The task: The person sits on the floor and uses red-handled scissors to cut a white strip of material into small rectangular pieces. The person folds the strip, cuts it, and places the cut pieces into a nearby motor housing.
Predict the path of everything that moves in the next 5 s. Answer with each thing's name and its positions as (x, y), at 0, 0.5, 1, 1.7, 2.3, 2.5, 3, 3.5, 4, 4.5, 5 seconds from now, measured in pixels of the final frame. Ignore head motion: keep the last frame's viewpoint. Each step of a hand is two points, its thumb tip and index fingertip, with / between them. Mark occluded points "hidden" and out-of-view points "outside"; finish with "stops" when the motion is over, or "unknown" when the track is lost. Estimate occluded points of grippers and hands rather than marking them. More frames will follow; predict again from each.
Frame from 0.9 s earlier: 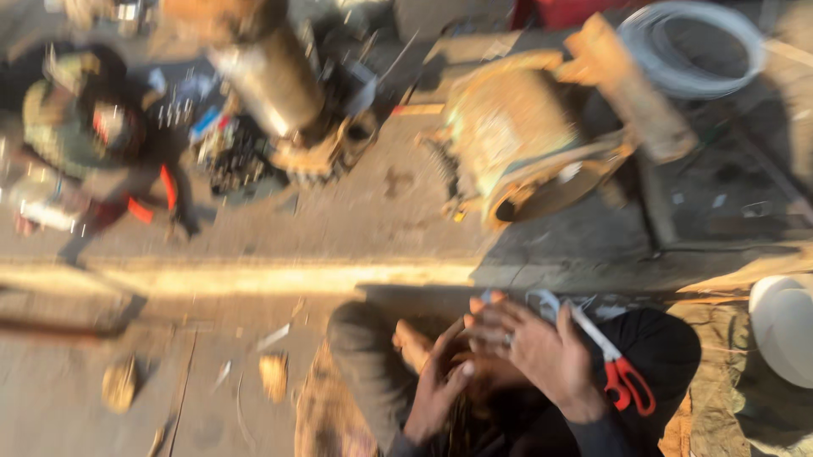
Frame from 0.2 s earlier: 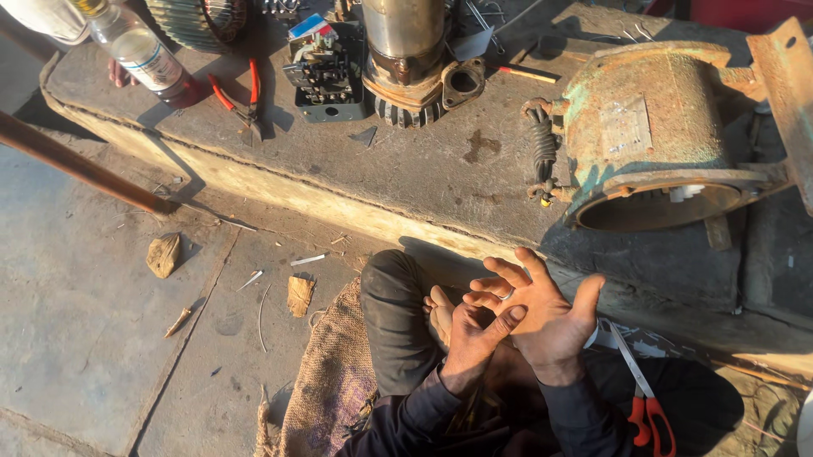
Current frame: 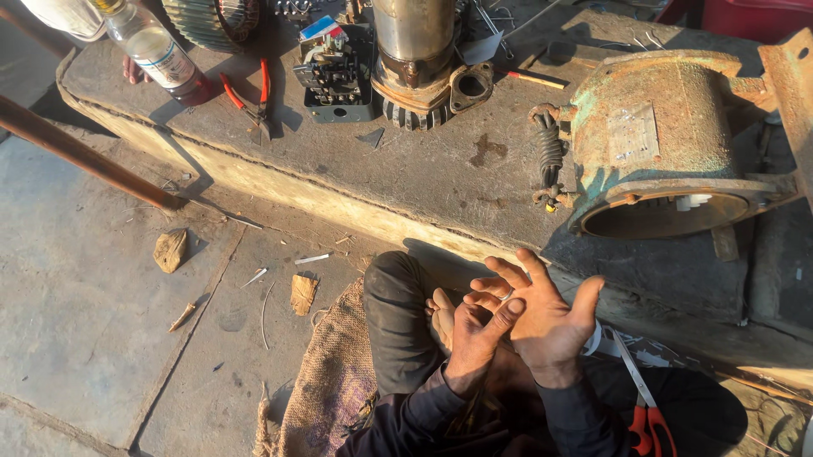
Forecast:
rusty motor housing with mounting bracket: (667, 140) (667, 140) (667, 140) (667, 140) (667, 140) (667, 140) (667, 140) (667, 140) (674, 146) (657, 144) (618, 140)
left hand: (515, 308)/(515, 306) (520, 316)/(518, 307) (540, 344)/(539, 338) (512, 339)/(513, 315) (488, 315)/(485, 297) (488, 316)/(484, 298) (484, 315)/(480, 297) (517, 257)/(511, 230) (599, 205)/(590, 143) (537, 143)/(534, 133) (528, 160)/(527, 145)
right hand: (608, 283)/(517, 252) (598, 296)/(519, 273) (606, 326)/(547, 302) outside outside outside outside outside outside outside outside

